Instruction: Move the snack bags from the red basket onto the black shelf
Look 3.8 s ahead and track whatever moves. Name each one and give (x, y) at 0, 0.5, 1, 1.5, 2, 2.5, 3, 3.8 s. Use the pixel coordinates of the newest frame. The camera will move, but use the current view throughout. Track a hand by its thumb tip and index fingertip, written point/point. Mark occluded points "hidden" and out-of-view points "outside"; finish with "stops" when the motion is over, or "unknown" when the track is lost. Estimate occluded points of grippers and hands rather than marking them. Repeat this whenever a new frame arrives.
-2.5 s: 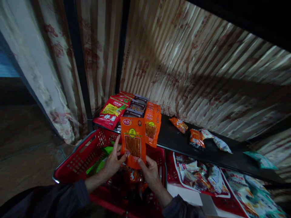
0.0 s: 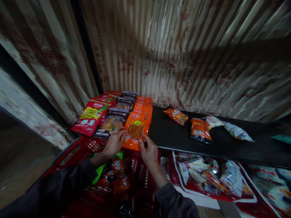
flat orange snack-stick packet: (135, 131) (136, 134) (136, 134) (136, 136) (138, 137) (138, 137) (139, 135) (139, 133)
left hand: (123, 135)/(128, 133) (124, 136)/(128, 134) (125, 137)/(129, 134) (139, 130)/(140, 123) (141, 129)/(140, 122) (141, 128)/(139, 121) (142, 127)/(140, 120) (142, 126)/(141, 119)
right hand: (142, 140)/(140, 135) (145, 139)/(141, 138) (145, 137)/(143, 132) (144, 136)/(143, 130) (145, 132)/(142, 129) (146, 131)/(143, 128) (145, 129)/(144, 125) (146, 128)/(144, 123)

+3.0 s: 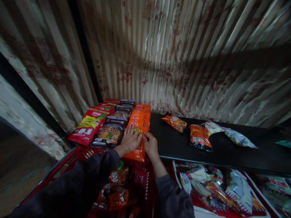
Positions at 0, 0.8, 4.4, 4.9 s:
flat orange snack-stick packet: (137, 144) (137, 141) (138, 136) (138, 136)

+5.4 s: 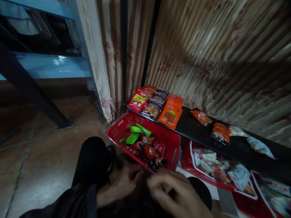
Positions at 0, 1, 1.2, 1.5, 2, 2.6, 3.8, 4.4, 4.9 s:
puffy orange and black snack bag: (151, 152) (151, 152) (149, 144) (149, 138) (155, 132) (146, 131) (150, 136) (152, 136) (151, 134)
left hand: (142, 172)/(143, 179) (146, 147)/(146, 148) (145, 141)/(145, 141) (147, 131)/(147, 131) (150, 126)/(146, 125) (146, 124)/(145, 122) (151, 126)/(149, 127) (146, 130)/(145, 131) (146, 125)/(145, 126)
right hand: (146, 181)/(141, 161) (159, 146)/(156, 141) (159, 146)/(158, 137) (157, 143)/(157, 136) (165, 140)/(164, 136) (155, 147)/(156, 136) (164, 141)/(162, 134) (171, 135)/(169, 135) (170, 136)/(168, 136)

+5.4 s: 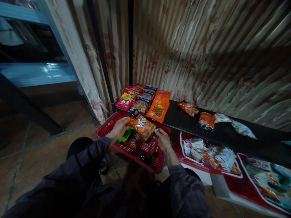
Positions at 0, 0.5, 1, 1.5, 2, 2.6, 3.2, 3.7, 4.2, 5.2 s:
puffy orange and black snack bag: (142, 126) (139, 124) (140, 128) (150, 133) (151, 130) (148, 122) (148, 122) (147, 123) (147, 122) (139, 121)
right hand: (154, 130)/(156, 130) (150, 134)/(151, 132) (150, 134)/(147, 128) (153, 130)/(151, 126) (155, 126)/(155, 125) (150, 133)/(152, 123) (149, 135)/(152, 120) (149, 134)/(150, 123) (148, 135)/(150, 124) (141, 139)/(144, 128)

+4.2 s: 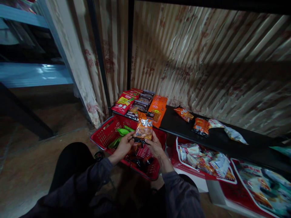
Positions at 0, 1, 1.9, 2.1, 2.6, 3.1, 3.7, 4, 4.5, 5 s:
puffy orange and black snack bag: (144, 127) (136, 126) (137, 128) (140, 128) (141, 129) (140, 125) stops
left hand: (137, 140)/(136, 132) (138, 127)/(136, 123) (133, 116)/(133, 115) (134, 118)/(133, 115) (134, 120)/(135, 116) (135, 115)/(135, 112) (134, 110)/(135, 108) (136, 116)/(138, 115) (138, 119)/(139, 117) (141, 124)/(142, 121)
right hand: (145, 140)/(147, 129) (138, 144)/(140, 133) (148, 136)/(150, 133) (150, 134)/(152, 134) (152, 134)/(153, 135) (150, 131)/(152, 133) (147, 134)/(149, 135) (148, 133)/(150, 134) (144, 135)/(146, 135) (146, 132)/(149, 133)

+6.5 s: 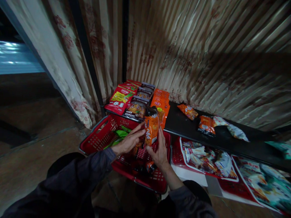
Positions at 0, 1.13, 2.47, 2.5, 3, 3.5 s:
puffy orange and black snack bag: (151, 127) (156, 130) (149, 138) (148, 139) (158, 126) (155, 129)
left hand: (146, 132)/(148, 122) (146, 132)/(145, 133) (146, 138)/(145, 136) (146, 138)/(146, 136) (143, 137)/(146, 131) (140, 141)/(144, 136)
right hand: (146, 146)/(158, 129) (165, 139)/(152, 132) (151, 144)/(149, 138) (152, 145)/(149, 139) (159, 138)/(158, 133) (157, 142)/(158, 136)

